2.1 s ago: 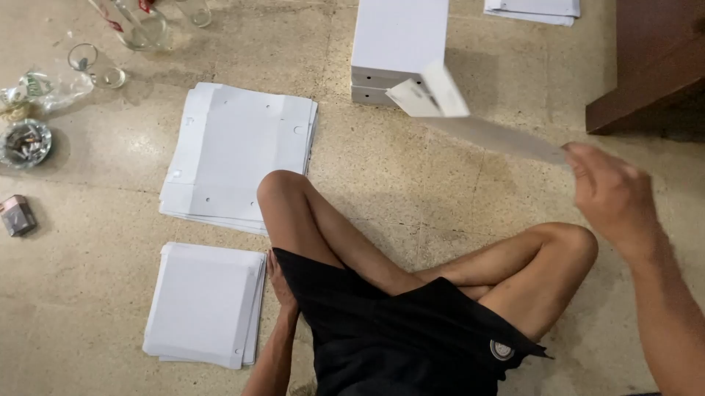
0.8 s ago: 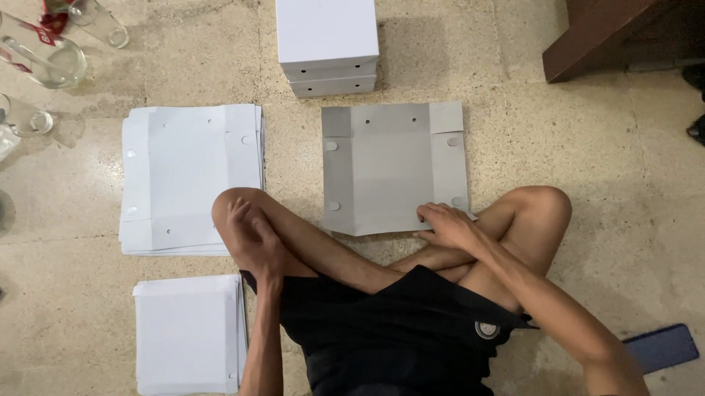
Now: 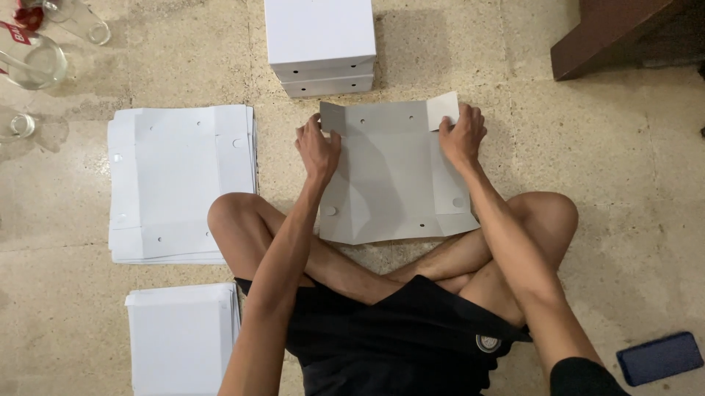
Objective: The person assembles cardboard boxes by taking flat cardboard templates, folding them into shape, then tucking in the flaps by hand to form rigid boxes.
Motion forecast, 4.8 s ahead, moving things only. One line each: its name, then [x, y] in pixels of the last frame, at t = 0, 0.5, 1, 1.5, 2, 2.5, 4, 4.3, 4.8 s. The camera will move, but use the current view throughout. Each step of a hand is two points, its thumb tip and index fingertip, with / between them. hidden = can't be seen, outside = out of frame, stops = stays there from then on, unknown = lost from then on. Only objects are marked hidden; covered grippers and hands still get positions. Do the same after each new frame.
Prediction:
white and grey cardboard box template: [393, 172] [389, 181] [391, 177] [389, 182] [388, 181] [382, 190] stops
left hand: [333, 134]/[319, 116] [358, 137]/[364, 126] [360, 135]/[360, 106] [361, 139]/[359, 111] [356, 134]/[359, 122] [353, 170]/[361, 139] [374, 167]/[375, 139] [373, 163]/[374, 137] [321, 165]/[308, 145]
right hand: [444, 120]/[456, 110] [407, 135]/[404, 121] [411, 134]/[405, 104] [409, 139]/[406, 107] [413, 131]/[412, 117] [395, 172]/[397, 143] [379, 167]/[378, 142] stops

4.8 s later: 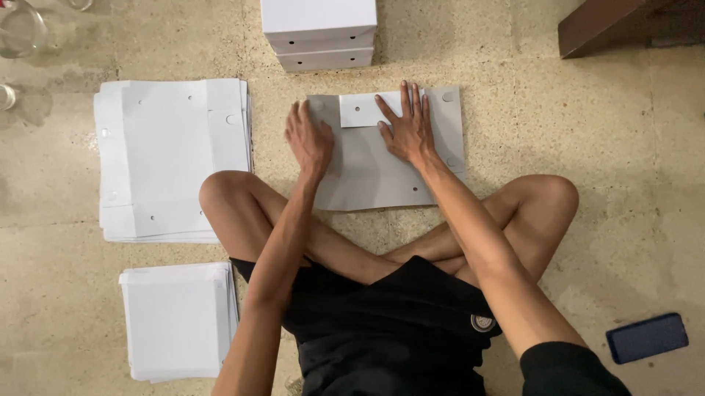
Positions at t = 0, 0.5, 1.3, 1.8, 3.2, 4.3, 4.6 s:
white and grey cardboard box template: [386, 150] [389, 149] [393, 148] [387, 152] [387, 144] [400, 136] [404, 133]
left hand: [321, 123]/[307, 102] [325, 144]/[322, 127] [346, 155]/[344, 153] [319, 132]/[322, 121] [338, 144]/[331, 116] [363, 153]/[357, 131] [372, 142]/[348, 113]
right hand: [380, 123]/[378, 98] [378, 121]/[375, 96] [377, 119]/[376, 94] [366, 126]/[370, 108] [359, 107]/[356, 77] [450, 127]/[463, 117] [464, 98]/[456, 91]

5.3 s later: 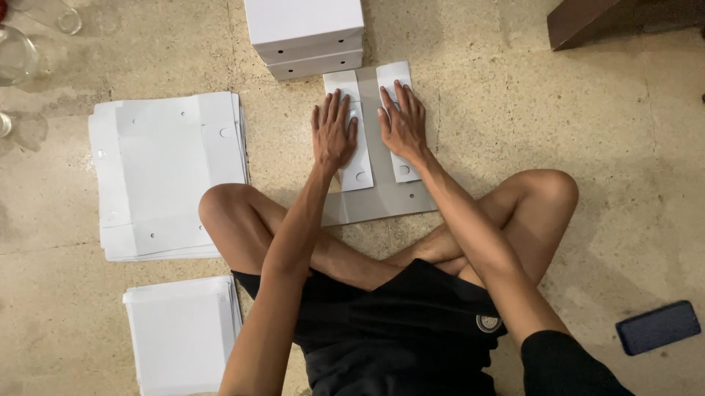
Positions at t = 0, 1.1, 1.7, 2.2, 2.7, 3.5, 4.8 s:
white and grey cardboard box template: [376, 147] [379, 148] [376, 143] [374, 139] [373, 138] [368, 135] [366, 132]
left hand: [354, 119]/[347, 96] [336, 69]/[310, 22] [324, 100]/[291, 62] [351, 180]/[354, 185] [390, 181]/[392, 155] stops
right hand: [380, 110]/[380, 88] [352, 118]/[356, 92] [350, 113]/[355, 87] [348, 109]/[353, 83] [349, 106]/[352, 81] [358, 102]/[362, 69] [397, 188]/[403, 161]

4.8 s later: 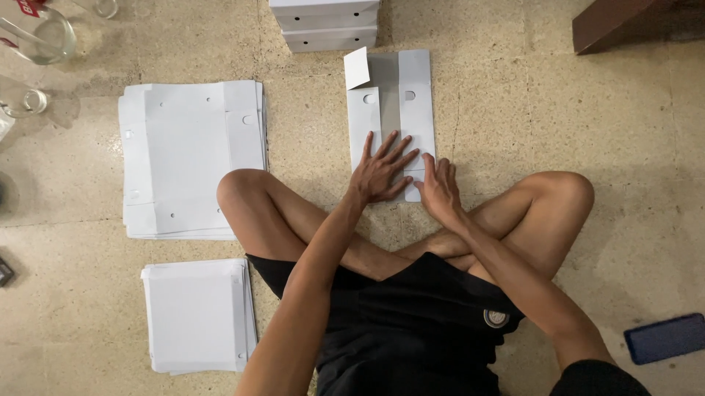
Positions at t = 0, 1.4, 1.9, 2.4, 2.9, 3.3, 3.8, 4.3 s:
left hand: [408, 177]/[419, 151] [405, 187]/[416, 156] [408, 186]/[416, 156] [407, 188]/[415, 158] [406, 188]/[415, 158] [402, 194]/[407, 167] [404, 191]/[415, 158] [408, 196]/[414, 158]
right hand: [417, 183]/[426, 156] [419, 129]/[425, 106] [414, 97]/[423, 71] [416, 101]/[425, 80] [414, 100]/[425, 76] [375, 121]/[390, 99] [340, 113]/[351, 84] [338, 100]/[350, 74]

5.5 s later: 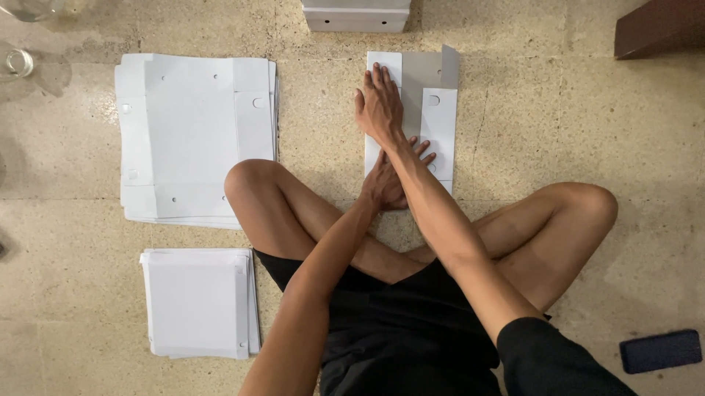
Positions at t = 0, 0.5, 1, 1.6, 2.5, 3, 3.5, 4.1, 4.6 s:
right hand: [357, 93]/[369, 72] [356, 79]/[369, 58] [387, 111]/[391, 86] [436, 183]/[444, 153] [433, 214]/[451, 190] [433, 225]/[451, 203] [433, 228]/[452, 209] stops

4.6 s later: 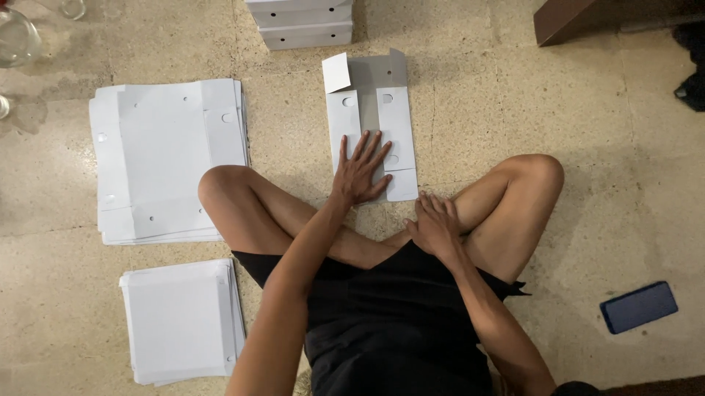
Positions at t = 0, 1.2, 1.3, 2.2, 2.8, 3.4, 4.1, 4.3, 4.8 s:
white and grey cardboard box template: [371, 129] [374, 132] [374, 132] [375, 133] [377, 140] [380, 149] [379, 153] stops
left hand: [389, 176]/[392, 143] [335, 106]/[328, 81] [334, 104]/[328, 83] [327, 83]/[334, 60] [330, 99]/[330, 85] [336, 122]/[337, 97] [332, 120]/[335, 105] [334, 119]/[335, 105] [330, 128]/[333, 104]
right hand: [406, 219]/[419, 201] [409, 106]/[406, 70] [410, 107]/[405, 72] [415, 83]/[412, 77] [411, 74]/[407, 83] [417, 123]/[404, 77] [410, 115]/[403, 89] [409, 114]/[403, 90] [413, 121]/[400, 91]

